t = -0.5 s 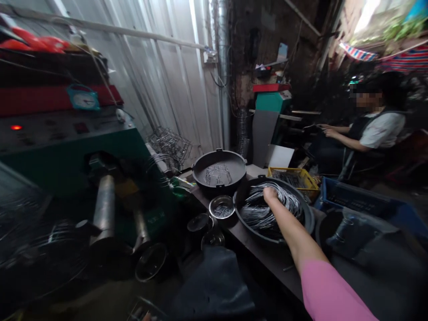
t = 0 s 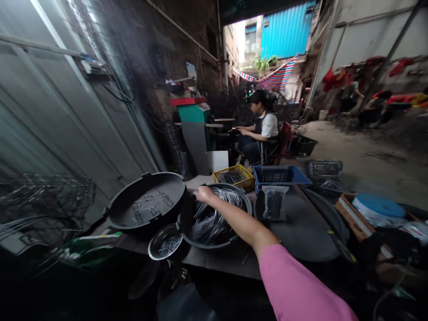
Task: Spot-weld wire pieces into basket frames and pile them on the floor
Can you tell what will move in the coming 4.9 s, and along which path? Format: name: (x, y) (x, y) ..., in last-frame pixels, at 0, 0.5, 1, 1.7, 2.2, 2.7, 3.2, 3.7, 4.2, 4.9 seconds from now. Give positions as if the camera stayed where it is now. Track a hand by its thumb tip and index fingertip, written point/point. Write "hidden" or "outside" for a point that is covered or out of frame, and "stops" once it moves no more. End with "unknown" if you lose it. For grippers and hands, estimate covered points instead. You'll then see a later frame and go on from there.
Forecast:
right hand: (195, 194)/(198, 196) outside outside outside outside (98, 303)/(94, 306) outside outside outside outside

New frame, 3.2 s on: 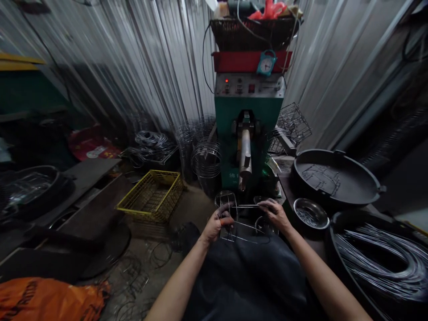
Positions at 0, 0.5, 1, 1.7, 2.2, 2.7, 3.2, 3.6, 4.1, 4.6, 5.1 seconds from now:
round wire basket frame: (228, 218) (233, 206) (234, 200) (234, 201) (233, 202) (234, 202) (233, 202) (233, 203) (236, 201) (234, 201) (235, 209)
U-shaped wire handle: (247, 216) (251, 205) (251, 200) (251, 198) (251, 199) (251, 199) (253, 200) (254, 200) (255, 199) (254, 200) (253, 195)
left hand: (233, 220)/(232, 204) (239, 209)/(237, 195) (240, 204)/(237, 190) (240, 200)/(238, 188) (239, 200)/(238, 188) (239, 200)/(238, 187) (239, 200)/(239, 188) (239, 200)/(239, 188) (240, 201)/(239, 188) (240, 201)/(239, 188) (239, 196)/(238, 189)
right hand: (261, 206)/(258, 206) (261, 197)/(258, 198) (261, 192)/(258, 193) (261, 191)/(258, 191) (260, 191)/(258, 193) (260, 192)/(258, 192) (265, 193)/(261, 192) (271, 197)/(266, 196) (271, 197)/(266, 195) (272, 196)/(267, 193) (252, 201)/(250, 201)

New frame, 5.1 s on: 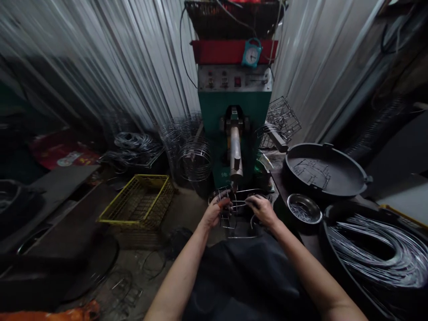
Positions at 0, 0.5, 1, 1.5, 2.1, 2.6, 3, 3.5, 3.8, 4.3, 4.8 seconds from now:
round wire basket frame: (227, 213) (227, 211) (228, 208) (228, 207) (228, 206) (218, 233) (215, 244) (220, 244) (223, 252) (212, 264) (232, 263)
U-shaped wire handle: (246, 197) (244, 194) (245, 191) (246, 190) (245, 190) (250, 228) (245, 243) (251, 246) (249, 249) (248, 241) (258, 243)
left hand: (230, 199)/(230, 191) (229, 196)/(228, 190) (229, 192)/(228, 187) (230, 191)/(230, 186) (230, 189)/(230, 185) (215, 226)/(220, 214) (214, 242)/(219, 226) (223, 247)/(225, 233) (228, 249)/(227, 236) (198, 233)/(202, 237) (207, 239)/(216, 238)
right hand: (245, 203)/(243, 203) (250, 198)/(246, 197) (249, 194)/(246, 195) (249, 192)/(246, 192) (249, 193)/(245, 192) (273, 228)/(269, 209) (265, 246)/(259, 231) (260, 242)/(255, 237) (258, 240)/(255, 240) (290, 288)/(267, 266) (258, 227)/(256, 227)

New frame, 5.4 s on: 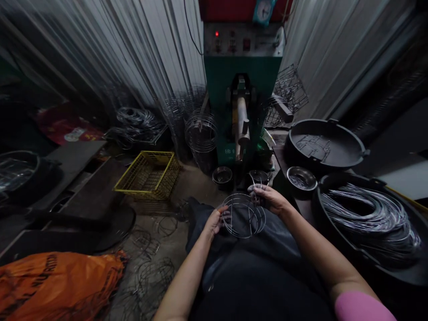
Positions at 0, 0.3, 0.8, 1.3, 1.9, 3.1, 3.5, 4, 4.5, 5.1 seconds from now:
round wire basket frame: (243, 216) (241, 215) (239, 215) (241, 215) (241, 216) (239, 206) (239, 202) (237, 175) (238, 167) (237, 166)
U-shaped wire handle: (257, 191) (255, 187) (254, 188) (254, 187) (252, 195) (260, 190) (259, 186) (256, 162) (254, 152) (254, 152)
left hand: (227, 207)/(227, 207) (227, 207)/(228, 207) (227, 206)/(228, 209) (228, 205)/(228, 208) (227, 207)/(228, 210) (244, 209)/(242, 205) (246, 203)/(243, 206) (242, 176)/(240, 178) (243, 166)/(240, 168) (241, 164)/(240, 167)
right hand: (253, 190)/(250, 190) (255, 204)/(251, 201) (254, 212)/(251, 207) (252, 208)/(248, 204) (243, 224)/(242, 227) (256, 191)/(257, 192) (253, 187)/(255, 189) (250, 162)/(252, 164) (249, 152)/(251, 155) (247, 153)/(249, 155)

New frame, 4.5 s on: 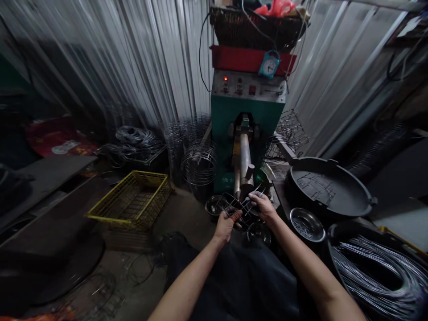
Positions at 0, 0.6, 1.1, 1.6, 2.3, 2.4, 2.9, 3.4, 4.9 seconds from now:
round wire basket frame: (236, 210) (235, 209) (236, 210) (235, 210) (235, 209) (235, 209) (236, 218) (232, 265) outside
U-shaped wire handle: (255, 194) (255, 194) (256, 193) (253, 193) (252, 192) (251, 192) (255, 199) (262, 224) (237, 254)
left hand: (242, 211)/(239, 212) (240, 209)/(238, 210) (238, 210)/(235, 207) (235, 206)/(231, 206) (234, 203)/(230, 203) (234, 203)/(231, 204) (232, 212)/(229, 211) (209, 261)/(212, 256) (227, 241)/(224, 244)
right hand: (249, 194)/(251, 196) (247, 194)/(249, 196) (253, 193)/(252, 191) (247, 191)/(247, 189) (246, 188)/(246, 187) (246, 189)/(246, 188) (250, 195)/(248, 194) (275, 258)/(279, 250) (259, 271)/(239, 265)

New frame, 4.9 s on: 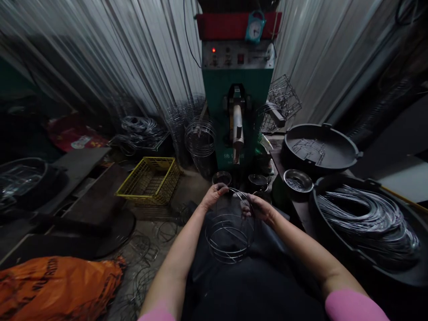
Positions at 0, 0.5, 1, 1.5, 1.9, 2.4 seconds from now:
round wire basket frame: (227, 237) (231, 234) (237, 234) (236, 233) (239, 240) (236, 236)
U-shaped wire handle: (235, 193) (239, 190) (244, 197) (240, 196) stops
left hand: (228, 188)/(227, 192) (230, 197)/(229, 188) (229, 245)/(224, 247) (226, 231)/(229, 225) (242, 201)/(253, 203) (246, 209)/(250, 222)
right hand: (249, 197)/(237, 198) (254, 189)/(244, 197) (249, 195)/(240, 210) (241, 195)/(240, 211) (248, 204)/(246, 219) (258, 231)/(252, 238)

